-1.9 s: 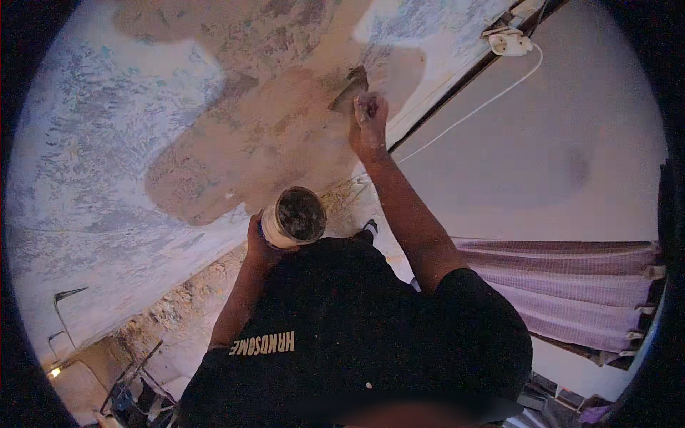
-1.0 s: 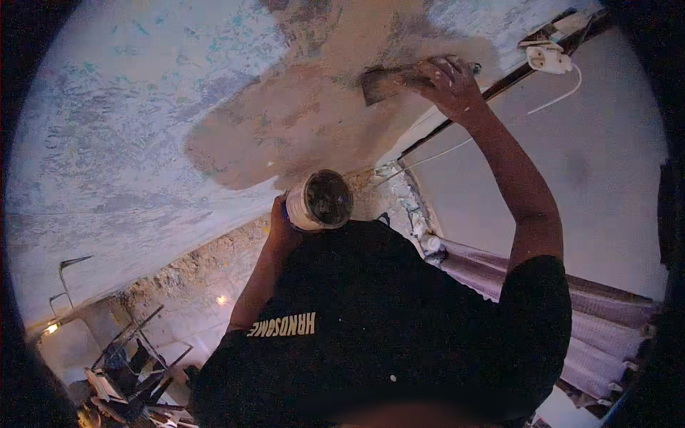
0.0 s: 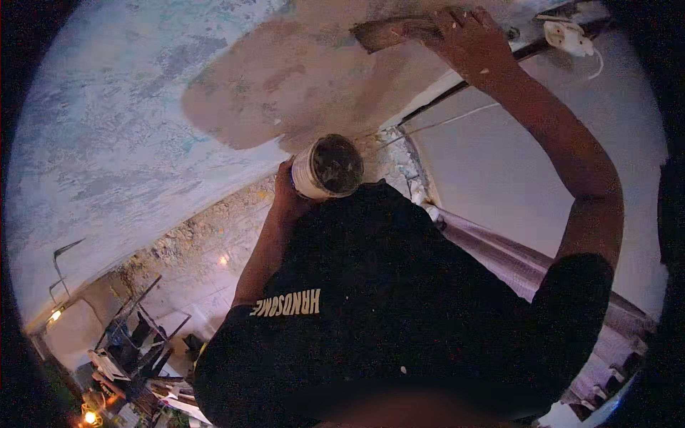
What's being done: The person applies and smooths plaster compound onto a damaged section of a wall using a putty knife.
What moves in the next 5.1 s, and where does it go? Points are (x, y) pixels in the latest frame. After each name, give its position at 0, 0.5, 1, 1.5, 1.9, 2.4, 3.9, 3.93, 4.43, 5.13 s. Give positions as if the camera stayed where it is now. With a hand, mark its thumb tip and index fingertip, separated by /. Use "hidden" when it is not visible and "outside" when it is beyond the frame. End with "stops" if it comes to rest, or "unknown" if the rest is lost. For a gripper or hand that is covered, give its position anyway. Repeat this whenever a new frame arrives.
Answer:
white plaster tub: (327, 168) (329, 175) (337, 172) (338, 170) (337, 169) (316, 169) (296, 177) (296, 176) stops
metal putty knife: (409, 31) (417, 64) (412, 43) (416, 75) (381, 64) (365, 56) (390, 60) (389, 59) (395, 62) (371, 57)
left hand: (314, 171)/(315, 155) (292, 167)/(318, 161) (305, 164)/(328, 156) (314, 167)/(332, 158) (308, 160)/(332, 154) (290, 165)/(305, 157) (269, 171)/(288, 166) (268, 168)/(288, 164) (264, 160)/(289, 159) (268, 162)/(288, 160)
right hand: (438, 49)/(412, 23) (452, 72)/(414, 59) (451, 57)/(413, 34) (440, 92)/(425, 68) (380, 68)/(375, 82) (355, 61)/(353, 77) (384, 64)/(377, 79) (385, 63)/(376, 78) (388, 68)/(383, 86) (361, 83)/(388, 54)

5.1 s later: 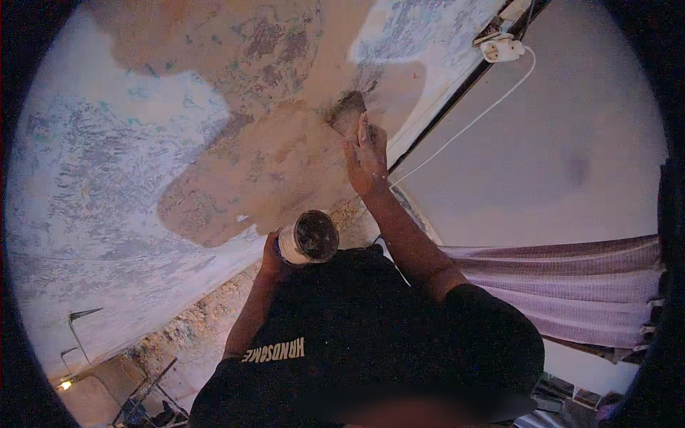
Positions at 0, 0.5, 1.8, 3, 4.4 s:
white plaster tub: (309, 238) (306, 238) (302, 234) (316, 250) (308, 247)
metal putty knife: (352, 120) (346, 124) (380, 163) (344, 253) (357, 120)
left hand: (277, 231)/(295, 227) (277, 231)/(296, 228) (284, 238)/(295, 224) (285, 236)/(299, 231) (294, 252)/(298, 238)
right hand: (348, 143)/(365, 115) (340, 151)/(358, 120) (369, 191)/(371, 177) (366, 247)/(367, 244) (361, 126)/(364, 109)

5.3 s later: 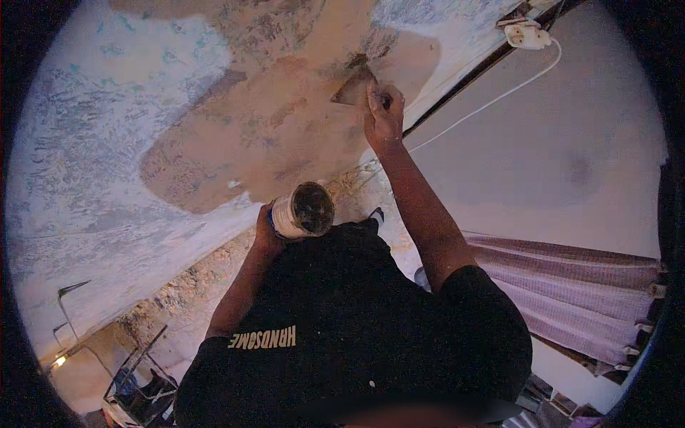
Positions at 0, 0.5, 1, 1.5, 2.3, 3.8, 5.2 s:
metal putty knife: (360, 89) (362, 87) (358, 86) (378, 98) (366, 87) (380, 84) (377, 88)
left hand: (291, 219)/(290, 199) (286, 215)/(286, 199) (273, 203)/(292, 193) (283, 197)/(300, 192) (293, 228)/(290, 203) (286, 212)/(293, 199) (283, 203)/(292, 194)
right hand: (364, 98)/(365, 83) (366, 101)/(366, 81) (360, 102)/(367, 87) (361, 114)/(373, 98) (370, 92)/(358, 102) (376, 93)/(374, 93) (375, 99)/(376, 97)

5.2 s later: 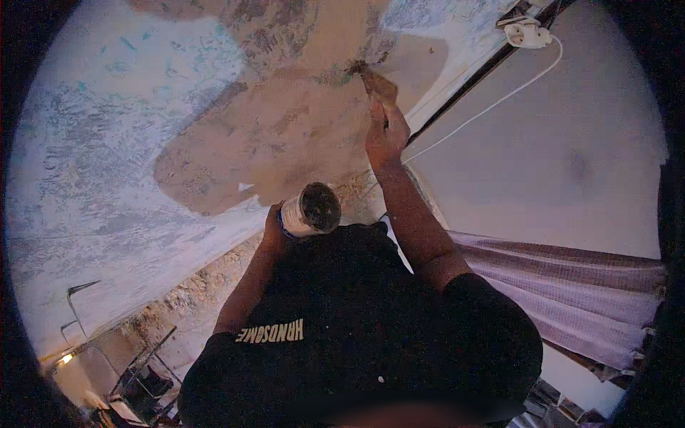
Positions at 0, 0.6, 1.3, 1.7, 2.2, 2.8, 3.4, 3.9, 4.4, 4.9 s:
white plaster tub: (311, 211) (313, 210) (312, 210) (312, 210) (309, 210) (305, 210) (305, 210) (308, 209) (311, 207) (323, 203)
metal putty knife: (380, 93) (369, 109) (380, 89) (382, 89) (362, 101) (348, 96) (362, 107) (367, 99) (360, 102) (379, 95)
left hand: (291, 208)/(300, 199) (305, 225)/(298, 203) (308, 228)/(302, 205) (301, 219)/(304, 204) (284, 208)/(298, 200) (305, 227)/(294, 203) (302, 227)/(297, 202) (310, 226)/(306, 203) (314, 224)/(313, 205) (311, 211)/(314, 198)
right hand: (378, 104)/(379, 101) (365, 125)/(378, 103) (376, 94)/(372, 104) (377, 96)/(377, 107) (364, 114)/(381, 82) (336, 112)/(367, 78) (361, 119)/(387, 87) (376, 120)/(379, 78) (359, 117)/(369, 71) (372, 107)/(373, 92)

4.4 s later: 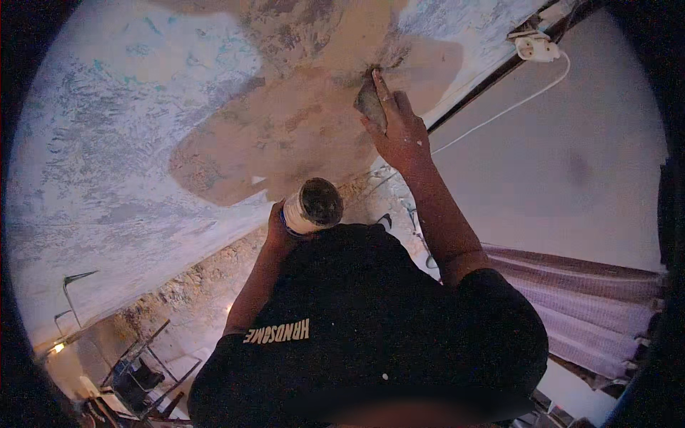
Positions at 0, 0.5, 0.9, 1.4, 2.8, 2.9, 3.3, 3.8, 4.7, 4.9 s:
white plaster tub: (314, 207) (326, 203) (333, 203) (328, 201) (304, 212) (307, 214) (309, 215) (298, 216) (330, 214) (318, 213)
metal putty knife: (370, 105) (389, 99) (386, 97) (375, 94) (355, 94) (354, 95) (376, 103) (360, 96) (354, 101) (361, 95)
left hand: (316, 224)/(315, 204) (313, 210)/(316, 197) (306, 201)/(322, 194) (311, 208)/(313, 198) (304, 232)/(301, 209) (300, 221)/(306, 207) (302, 224)/(307, 206) (299, 229)/(292, 206) (324, 228)/(322, 205) (309, 222)/(312, 207)
right hand: (368, 120)/(381, 76) (382, 111)/(383, 96) (379, 97)/(375, 108) (371, 95)/(370, 106) (341, 109)/(376, 81) (338, 108)/(369, 82) (356, 112)/(364, 104) (340, 104)/(381, 82) (345, 111)/(377, 81) (341, 106)/(377, 83)

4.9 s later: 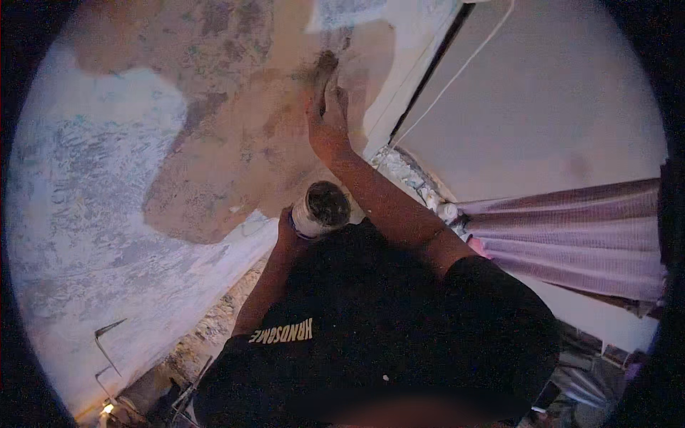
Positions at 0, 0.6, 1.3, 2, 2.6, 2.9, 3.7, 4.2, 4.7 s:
white plaster tub: (321, 210) (312, 210) (323, 203) (323, 203) (324, 206) (328, 177) (330, 195) (339, 210) (327, 226)
metal putty knife: (323, 85) (316, 90) (322, 87) (319, 85) (312, 83) (367, 85) (365, 168) (355, 163) (351, 181)
left hand: (314, 220)/(315, 206) (289, 210)/(304, 204) (317, 208)/(311, 191) (328, 226)/(320, 200) (334, 220)/(326, 199) (323, 182)/(321, 165) (329, 205)/(306, 193) (312, 224)/(319, 214) (319, 236)/(302, 223)
right hand: (309, 100)/(334, 69) (302, 99)/(326, 67) (313, 109)/(337, 73) (314, 104)/(332, 68) (309, 100)/(332, 65) (356, 114)/(358, 89) (376, 167)/(372, 157) (370, 162)/(357, 149) (364, 174)/(351, 163)

